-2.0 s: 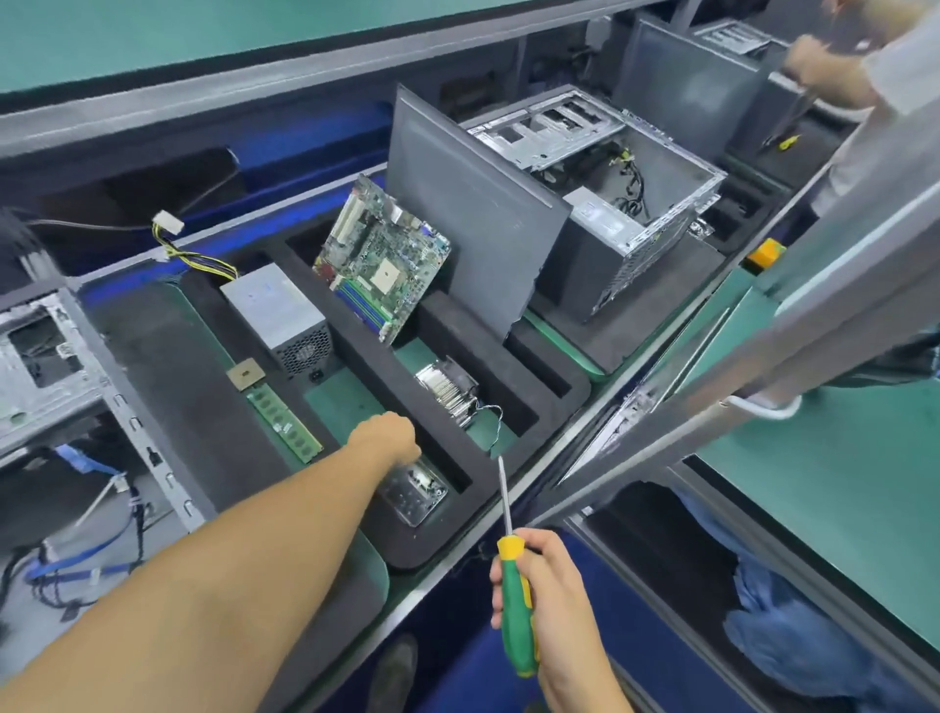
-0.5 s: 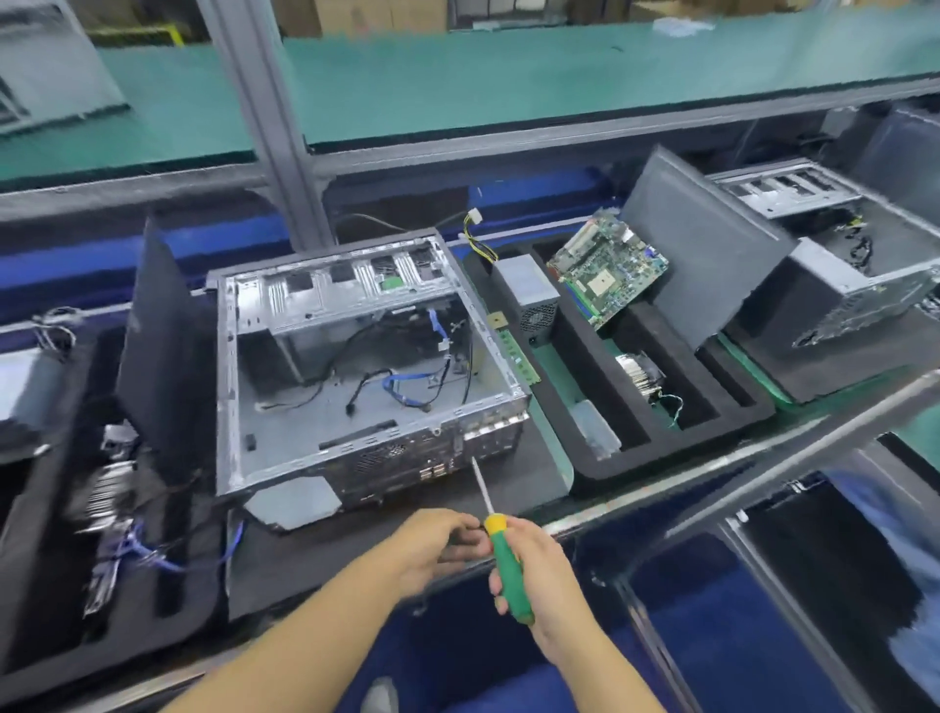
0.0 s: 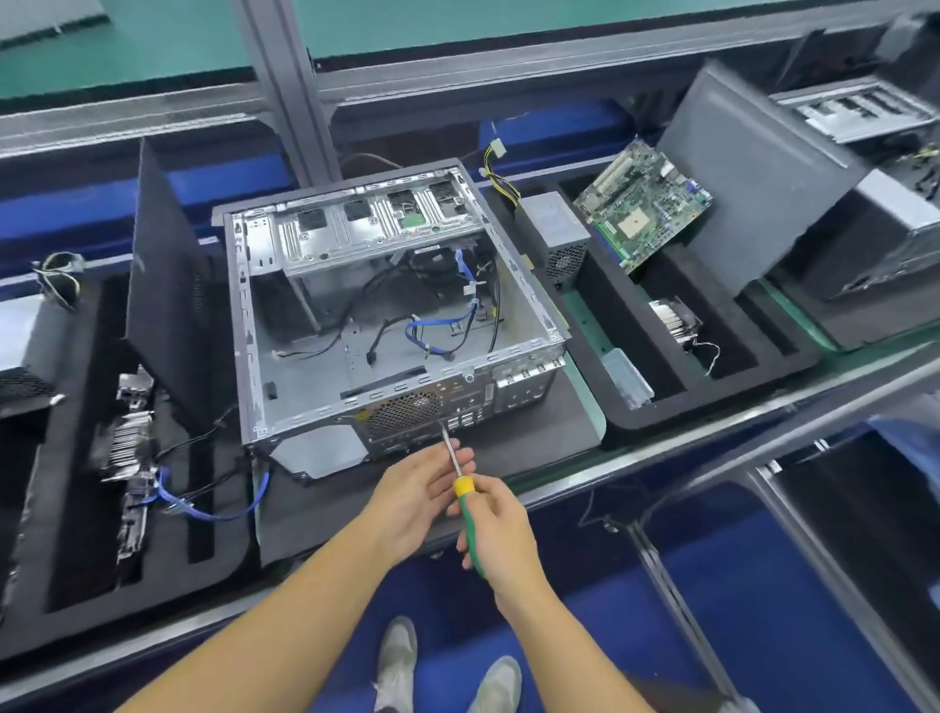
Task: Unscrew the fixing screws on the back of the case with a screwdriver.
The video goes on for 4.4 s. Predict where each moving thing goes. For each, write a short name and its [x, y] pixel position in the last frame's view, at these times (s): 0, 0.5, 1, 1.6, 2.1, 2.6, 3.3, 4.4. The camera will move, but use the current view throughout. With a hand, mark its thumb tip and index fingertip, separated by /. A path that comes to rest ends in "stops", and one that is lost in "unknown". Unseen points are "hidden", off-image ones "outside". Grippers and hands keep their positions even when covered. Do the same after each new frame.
green and yellow screwdriver: [466, 500] [466, 489] [472, 493] [470, 498] [476, 495] [472, 500] [473, 503] [484, 485]
left hand: [451, 453]/[460, 448] [455, 453]/[462, 441] [421, 407]/[397, 344] [408, 416]/[416, 370] [409, 417]/[404, 384] [406, 418]/[403, 393] [401, 408]/[402, 400] [403, 421]/[418, 371]
right hand: [463, 489]/[450, 484] [464, 480]/[455, 474] [457, 482]/[455, 504] [464, 509]/[460, 504] [474, 514]/[475, 515] [478, 509]/[459, 524] [479, 507]/[466, 523] [493, 488]/[503, 498]

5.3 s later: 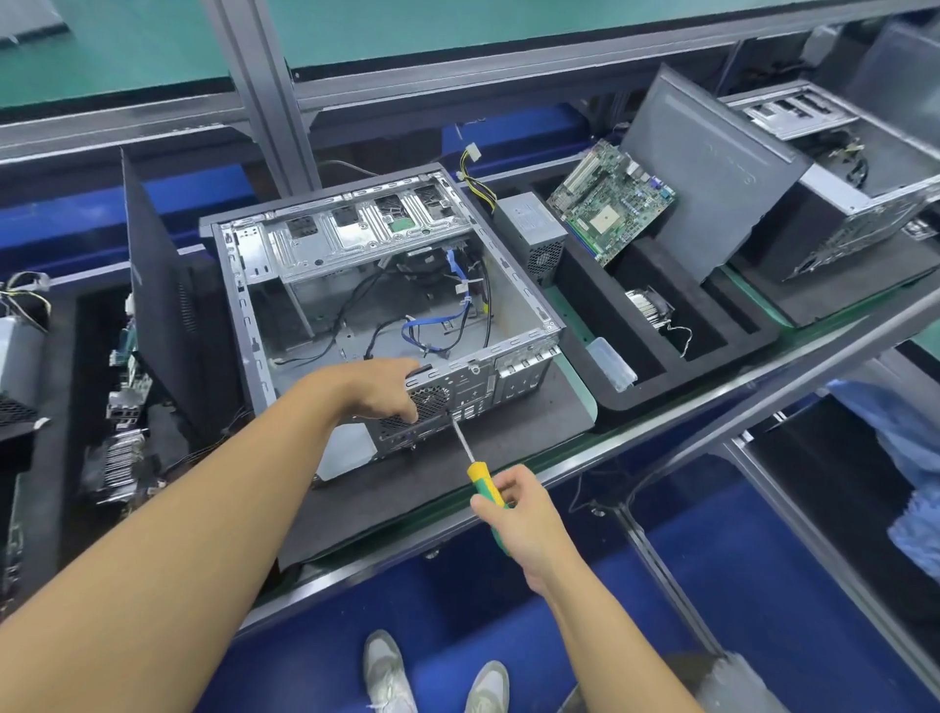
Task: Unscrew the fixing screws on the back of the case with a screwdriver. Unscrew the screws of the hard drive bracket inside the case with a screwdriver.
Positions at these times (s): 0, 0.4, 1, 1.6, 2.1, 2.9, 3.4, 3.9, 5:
green and yellow screwdriver: [483, 481] [481, 486] [499, 466] [467, 432] [571, 421] [623, 340] [625, 342] [524, 280] [652, 235]
black case fan: hidden hidden hidden hidden hidden [402, 380] [392, 385] [381, 389] [582, 238]
left hand: [411, 415]/[418, 380] [409, 418]/[419, 392] [411, 416]/[417, 387] [410, 416]/[415, 394] [415, 415]/[416, 395] [452, 324]/[423, 387] [440, 346]/[434, 390] [433, 365]/[431, 385] [559, 251]/[546, 207]
right hand: [475, 499]/[487, 492] [481, 480]/[469, 492] [469, 456]/[468, 458] [443, 414]/[447, 423] [534, 414]/[541, 412] [630, 353]/[631, 354] [621, 354]/[622, 362] [504, 302]/[498, 298] [621, 235]/[627, 231]

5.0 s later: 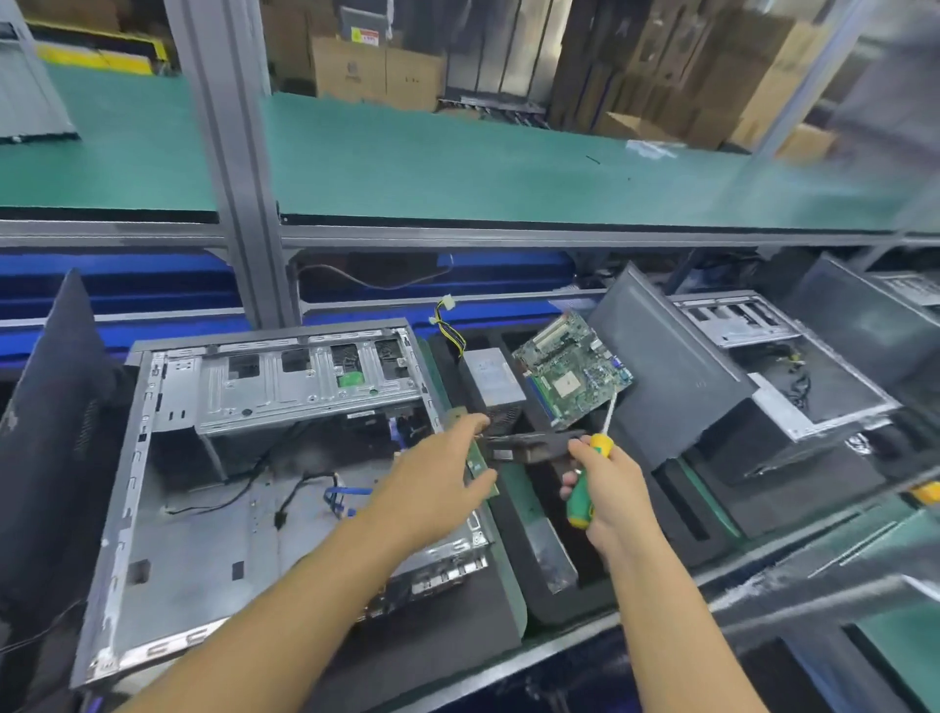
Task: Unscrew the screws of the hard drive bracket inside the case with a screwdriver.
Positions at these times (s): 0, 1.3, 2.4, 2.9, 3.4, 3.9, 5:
green and yellow screwdriver: [598, 453] [561, 487] [376, 468] [387, 343] [400, 332] [372, 335] [354, 317]
black case fan: [526, 445] [536, 497] [535, 490] [535, 490] [535, 490] hidden hidden
left hand: [495, 467]/[489, 414] [437, 529]/[429, 540] [357, 419]/[369, 427] [370, 391]/[395, 414] [372, 410]/[375, 429] [350, 409]/[350, 422] [328, 446]/[323, 384]
right hand: [568, 444]/[573, 443] [553, 503]/[548, 489] [388, 478]/[396, 469] [403, 315]/[425, 307] [401, 313]/[417, 301] [370, 316]/[381, 300] [351, 309]/[358, 289]

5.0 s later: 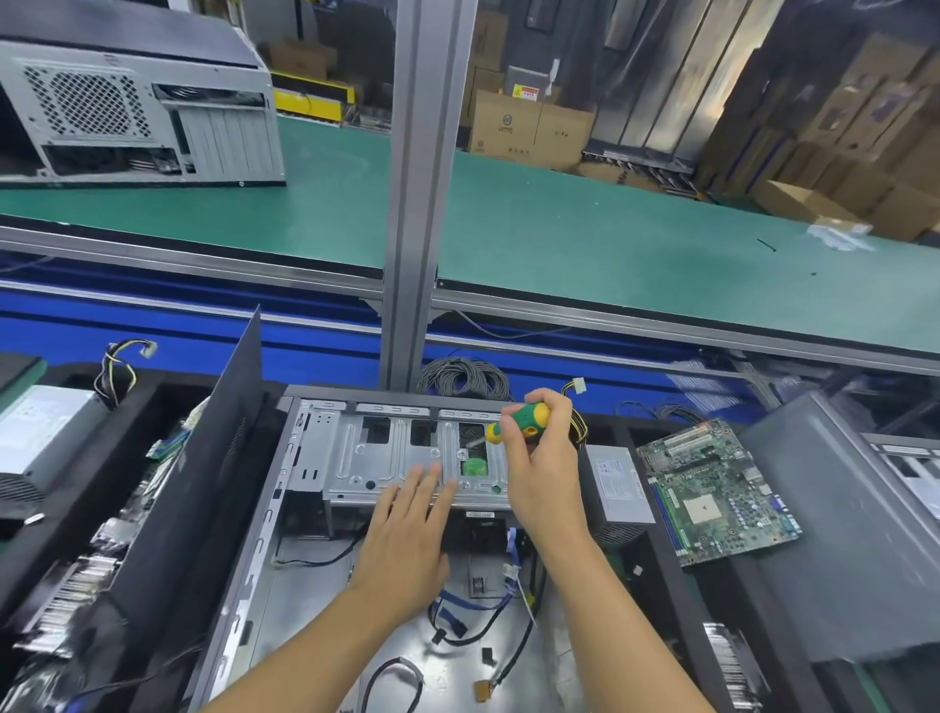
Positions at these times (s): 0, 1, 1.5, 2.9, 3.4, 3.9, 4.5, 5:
green and yellow screwdriver: [508, 428] [503, 418] [501, 415] [491, 401] [486, 376] stops
left hand: [440, 542]/[449, 471] [433, 545]/[448, 470] [434, 540]/[448, 468] [448, 466]/[452, 441] [478, 401]/[490, 382] [467, 408]/[472, 404] [472, 411]/[482, 408] [480, 413]/[488, 398]
right hand: [505, 416]/[520, 399] [501, 402]/[518, 389] [500, 397]/[517, 386] [483, 373]/[508, 376] [467, 364]/[484, 360] [450, 369]/[468, 327] [471, 376]/[474, 343] [479, 368]/[477, 333]

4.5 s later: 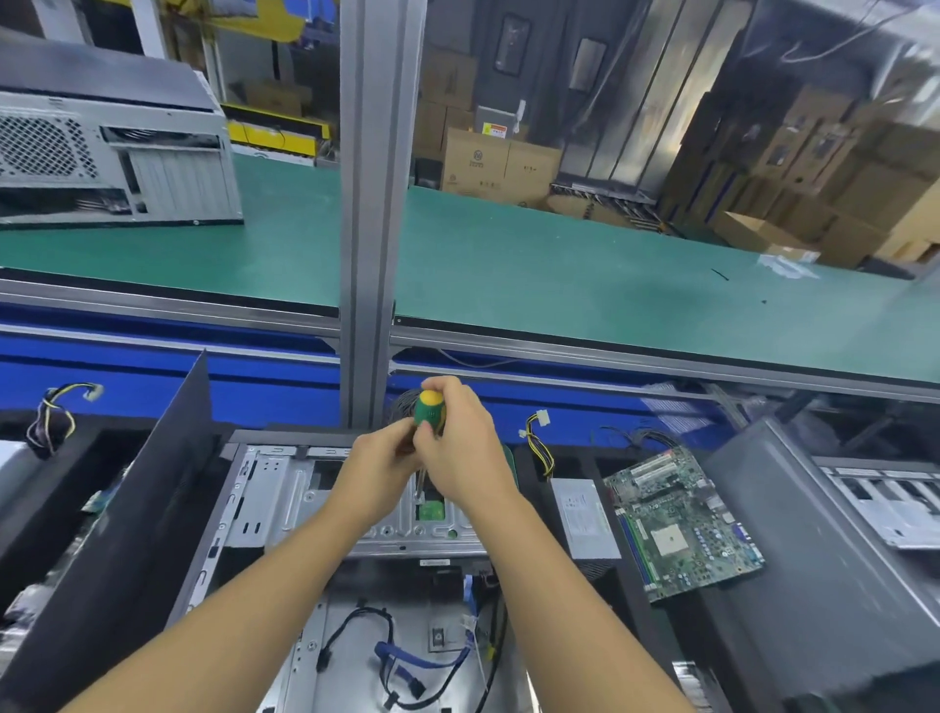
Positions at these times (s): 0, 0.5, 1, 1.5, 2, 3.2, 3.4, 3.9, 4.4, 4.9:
left hand: [424, 453]/[432, 451] [431, 455]/[440, 439] [438, 459]/[441, 439] [439, 463]/[440, 439] [432, 455]/[426, 445] [432, 459]/[427, 438] [444, 456]/[441, 440] [437, 459]/[436, 432] [437, 465]/[433, 442] [420, 465]/[432, 455]
right hand: [418, 419]/[421, 385] [426, 411]/[425, 375] [420, 414]/[417, 388] [413, 412]/[418, 399] [412, 414]/[396, 388] [438, 421]/[413, 387] [399, 412]/[401, 395] [394, 413]/[391, 392] [411, 421]/[392, 399] [423, 425]/[409, 375]

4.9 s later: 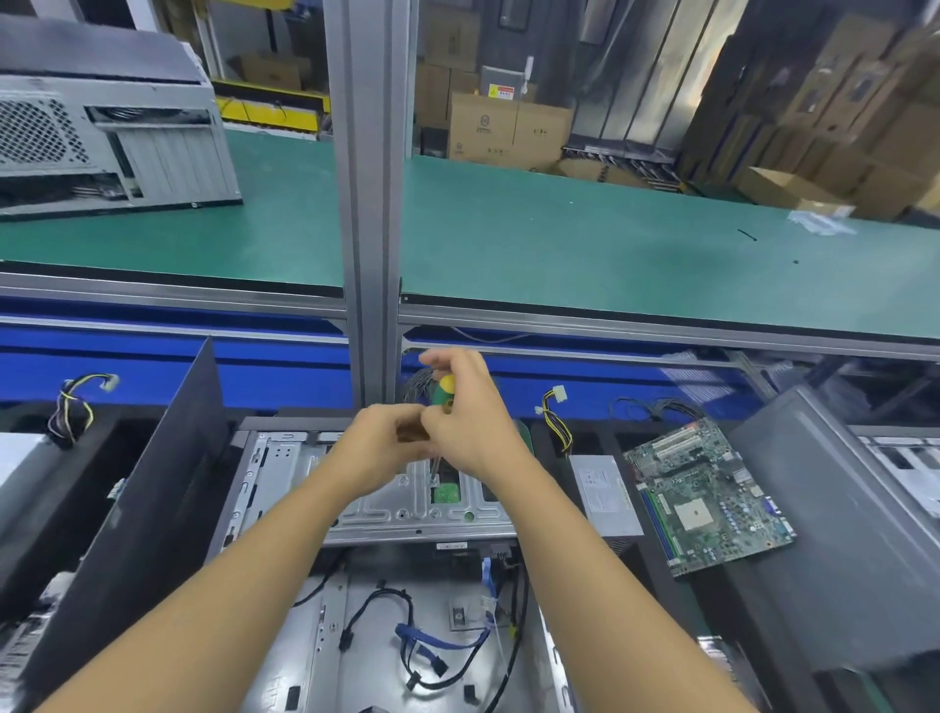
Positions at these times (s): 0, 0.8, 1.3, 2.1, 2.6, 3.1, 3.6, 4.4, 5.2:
green and yellow screwdriver: [442, 397] [449, 407] [449, 404] [646, 503] [880, 688] outside [877, 695] [561, 465] [557, 461]
left hand: [433, 448]/[444, 438] [430, 481]/[432, 472] [436, 479]/[424, 480] [576, 543]/[570, 544] [674, 692]/[676, 699] outside outside [476, 475]/[499, 457] [474, 480]/[495, 472]
right hand: [433, 408]/[417, 356] [406, 393]/[430, 384] [406, 398]/[431, 383] [651, 491]/[680, 498] [889, 696]/outside outside [888, 703]/outside [564, 435]/[576, 420] [554, 433]/[563, 422]

